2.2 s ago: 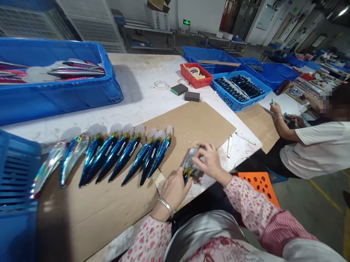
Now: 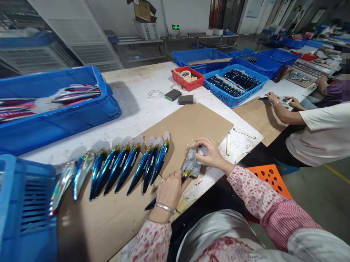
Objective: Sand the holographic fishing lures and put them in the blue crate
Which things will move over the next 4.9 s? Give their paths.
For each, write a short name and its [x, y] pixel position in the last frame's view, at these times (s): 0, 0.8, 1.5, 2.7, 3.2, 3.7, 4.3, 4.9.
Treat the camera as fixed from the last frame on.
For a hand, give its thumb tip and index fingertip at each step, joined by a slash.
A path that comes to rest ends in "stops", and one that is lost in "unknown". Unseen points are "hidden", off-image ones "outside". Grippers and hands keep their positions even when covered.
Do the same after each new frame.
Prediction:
blue and silver holographic lure: [174, 186] [174, 187] [173, 187] [172, 187] [172, 188] [172, 188] [185, 184] [188, 185]
gray sanding sponge: [202, 152] [199, 156] [199, 156] [194, 155] [184, 160] [198, 154] [204, 144] [196, 154]
right hand: [197, 154]/[196, 147] [188, 161]/[186, 156] [187, 160]/[185, 156] [186, 159]/[184, 155] [183, 161]/[180, 157] [188, 158]/[186, 154] [200, 141]/[199, 137] [193, 155]/[192, 150]

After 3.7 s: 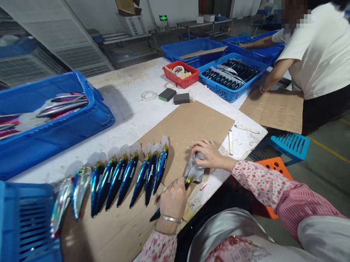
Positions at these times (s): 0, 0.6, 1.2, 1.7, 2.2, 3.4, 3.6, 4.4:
blue and silver holographic lure: [176, 194] [189, 190] [192, 190] [192, 188] [191, 189] [190, 190] [189, 187] [186, 186]
gray sanding sponge: [200, 156] [204, 145] [198, 157] [197, 156] [197, 166] [196, 162] [201, 148] [206, 142]
left hand: [185, 186]/[182, 183] [194, 180]/[190, 175] [196, 180]/[191, 175] [196, 180]/[191, 175] [197, 180]/[192, 174] [196, 181]/[191, 176] [196, 181]/[191, 176] [193, 181]/[188, 172]
right hand: [190, 162]/[186, 158] [200, 143]/[199, 139] [194, 158]/[192, 153] [194, 159]/[192, 155] [194, 161]/[191, 156] [194, 160]/[192, 156] [197, 153]/[195, 148] [201, 141]/[199, 135]

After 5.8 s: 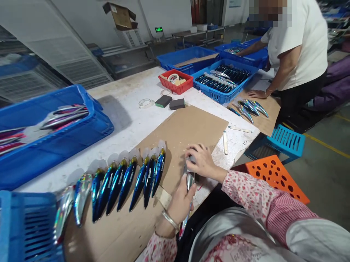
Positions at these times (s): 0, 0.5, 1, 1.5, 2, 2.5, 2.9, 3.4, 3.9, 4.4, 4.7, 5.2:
blue and silver holographic lure: [188, 196] [189, 192] [187, 194] [185, 196] [184, 194] [174, 189] stops
gray sanding sponge: [192, 159] [191, 148] [196, 160] [195, 155] [196, 151] [197, 155] [188, 159] [194, 153] [192, 152] [190, 155] [191, 156] [201, 150]
right hand: [186, 155]/[186, 152] [187, 154]/[186, 150] [192, 159]/[189, 154] [191, 158]/[188, 152] [193, 155]/[190, 149] [191, 160]/[187, 155] [188, 160]/[184, 156] [191, 157]/[186, 154] [186, 157]/[185, 156] [185, 157]/[185, 157] [185, 157]/[185, 156] [191, 154]/[191, 154]

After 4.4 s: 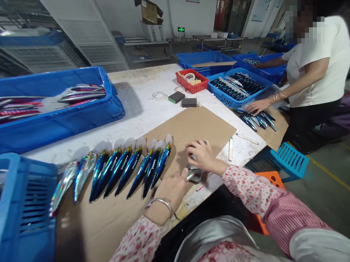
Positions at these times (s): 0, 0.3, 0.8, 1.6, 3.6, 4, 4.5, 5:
blue and silver holographic lure: [176, 187] [176, 186] [176, 186] [185, 189] outside outside hidden hidden
gray sanding sponge: [196, 155] [197, 156] [208, 152] [195, 157] hidden hidden [215, 157] [215, 156]
blue and silver holographic lure: [63, 186] [63, 186] [63, 186] [63, 186] [63, 186] [63, 186] [63, 186] [67, 173]
left hand: [185, 180]/[185, 171] [185, 180]/[185, 173] [186, 181]/[185, 171] [194, 179]/[192, 172] outside outside outside [85, 172]/[75, 170]
right hand: [190, 156]/[190, 156] [191, 156]/[191, 155] [197, 154]/[197, 154] [190, 150]/[190, 151] unknown

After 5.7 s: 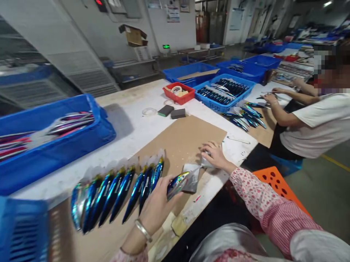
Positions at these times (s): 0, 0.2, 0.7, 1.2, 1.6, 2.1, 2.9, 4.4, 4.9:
cream-handled scraper knife: hidden [224, 155] [226, 154] [206, 165] [198, 156] [193, 157] stops
left hand: [179, 190]/[176, 177] [185, 187]/[184, 176] [188, 189]/[185, 177] [187, 190]/[186, 179] [187, 189]/[186, 179] [187, 185]/[184, 178] stops
right hand: [202, 152]/[202, 151] [221, 146]/[221, 146] [224, 151]/[220, 151] [198, 168]/[193, 166] [192, 166]/[193, 170] [190, 170]/[194, 172] stops

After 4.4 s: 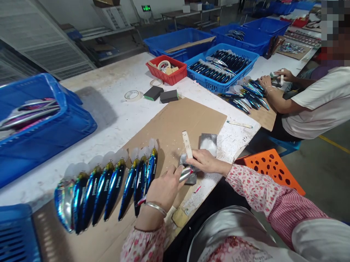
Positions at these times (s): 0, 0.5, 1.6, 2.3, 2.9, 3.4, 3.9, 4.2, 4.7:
cream-handled scraper knife: [188, 147] [188, 146] [189, 147] [188, 147] [208, 163] [206, 174] stops
left hand: [183, 178]/[181, 168] [183, 178]/[181, 169] [184, 178]/[181, 170] [185, 178]/[181, 170] [179, 173]/[181, 168] stops
right hand: [185, 160]/[189, 162] [185, 160]/[190, 162] [185, 160]/[190, 161] [186, 161]/[190, 161] [195, 165]/[196, 167] [192, 170]/[194, 170] stops

